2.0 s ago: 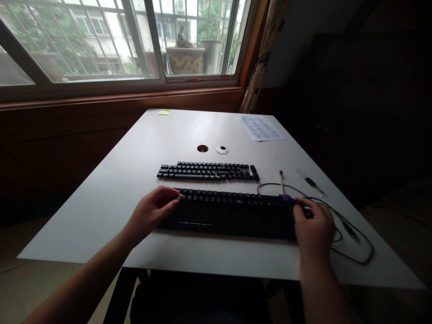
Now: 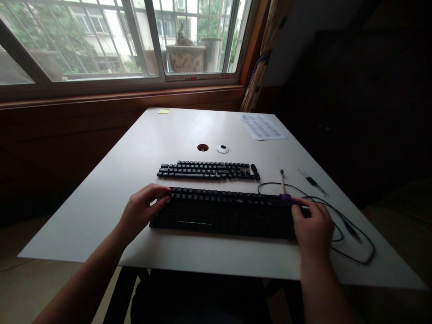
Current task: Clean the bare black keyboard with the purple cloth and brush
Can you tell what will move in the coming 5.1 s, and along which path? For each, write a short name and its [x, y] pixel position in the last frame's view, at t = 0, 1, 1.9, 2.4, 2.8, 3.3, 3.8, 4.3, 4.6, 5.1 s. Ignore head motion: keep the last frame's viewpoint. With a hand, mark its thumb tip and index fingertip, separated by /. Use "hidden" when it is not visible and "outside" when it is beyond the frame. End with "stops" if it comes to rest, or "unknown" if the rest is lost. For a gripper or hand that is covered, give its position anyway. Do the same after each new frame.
black keycap: [169, 195] [171, 201] stops
left hand: [169, 199]/[171, 193] [171, 202]/[172, 200] [171, 202]/[172, 200] [172, 204]/[173, 201] [171, 206]/[177, 202] [170, 204]/[174, 200] [172, 204]/[175, 200] stops

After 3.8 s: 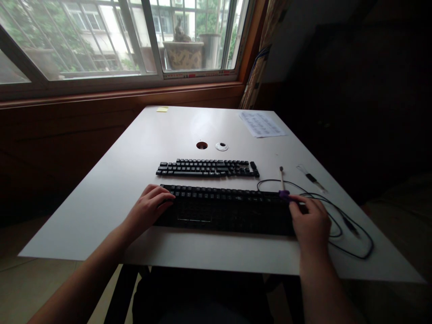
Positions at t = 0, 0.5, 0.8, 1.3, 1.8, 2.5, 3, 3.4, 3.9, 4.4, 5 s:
left hand: [171, 202]/[174, 199] [171, 203]/[175, 200] [170, 203]/[175, 198] [170, 204]/[175, 201] [173, 205]/[168, 210] [161, 202]/[166, 199] [171, 204]/[175, 202] [173, 200]/[173, 204] [170, 201]/[173, 201] [172, 201]/[175, 201] [169, 199]/[170, 201]

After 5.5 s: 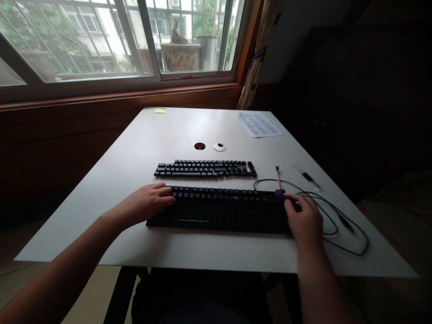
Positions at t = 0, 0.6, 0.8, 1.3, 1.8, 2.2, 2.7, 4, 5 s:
black keycap: [176, 162] [176, 162] [176, 162] [175, 161] [173, 159] [173, 158] [192, 166] [200, 196] [203, 194]
left hand: [168, 203]/[173, 204] [169, 180]/[171, 178] [172, 170]/[175, 164] [176, 165]/[177, 163] [171, 159]/[173, 158] [175, 161]/[174, 160] [191, 172]/[193, 168] [202, 202]/[198, 197] [202, 199]/[199, 192]

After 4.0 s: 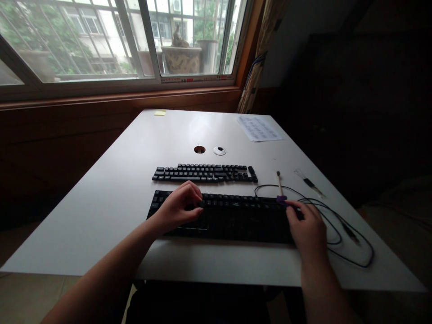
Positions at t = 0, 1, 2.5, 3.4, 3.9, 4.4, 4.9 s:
black keycap: [200, 204] [203, 202] [203, 201] [178, 205] [172, 209] stops
left hand: [202, 209]/[197, 204] [202, 206]/[199, 199] [201, 204]/[206, 200] [175, 206]/[178, 201] [170, 209]/[173, 206] [171, 208]/[174, 205] [171, 209]/[174, 200]

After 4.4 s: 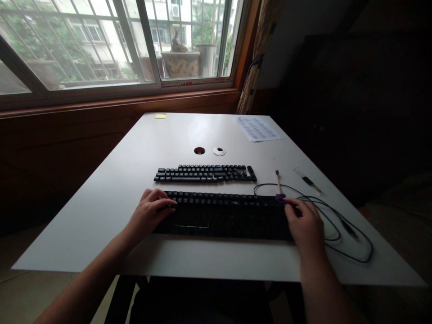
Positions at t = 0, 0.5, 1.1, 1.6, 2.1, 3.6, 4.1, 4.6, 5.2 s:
left hand: [173, 208]/[175, 204] [172, 209]/[175, 200] [176, 202]/[178, 193] [171, 201]/[176, 193] [173, 200]/[177, 194] [175, 201]/[178, 193] [175, 202]/[178, 193] [164, 214]/[170, 205] [174, 223]/[178, 206]

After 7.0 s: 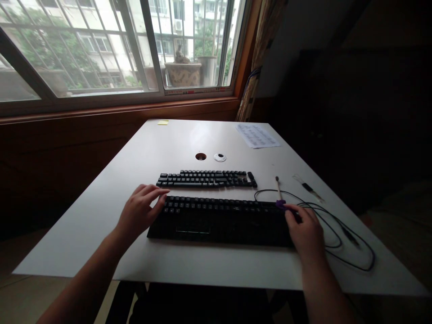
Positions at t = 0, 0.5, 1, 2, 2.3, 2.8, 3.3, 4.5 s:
black keycap: [182, 172] [181, 171] [178, 171] [196, 184] [205, 208] [201, 207] [183, 201] [183, 211]
left hand: [165, 197]/[170, 193] [180, 175]/[181, 170] [176, 171]/[178, 168] [196, 187]/[195, 183] [204, 214]/[203, 205] [197, 209]/[198, 205] [180, 204]/[181, 199] [181, 213]/[183, 209]

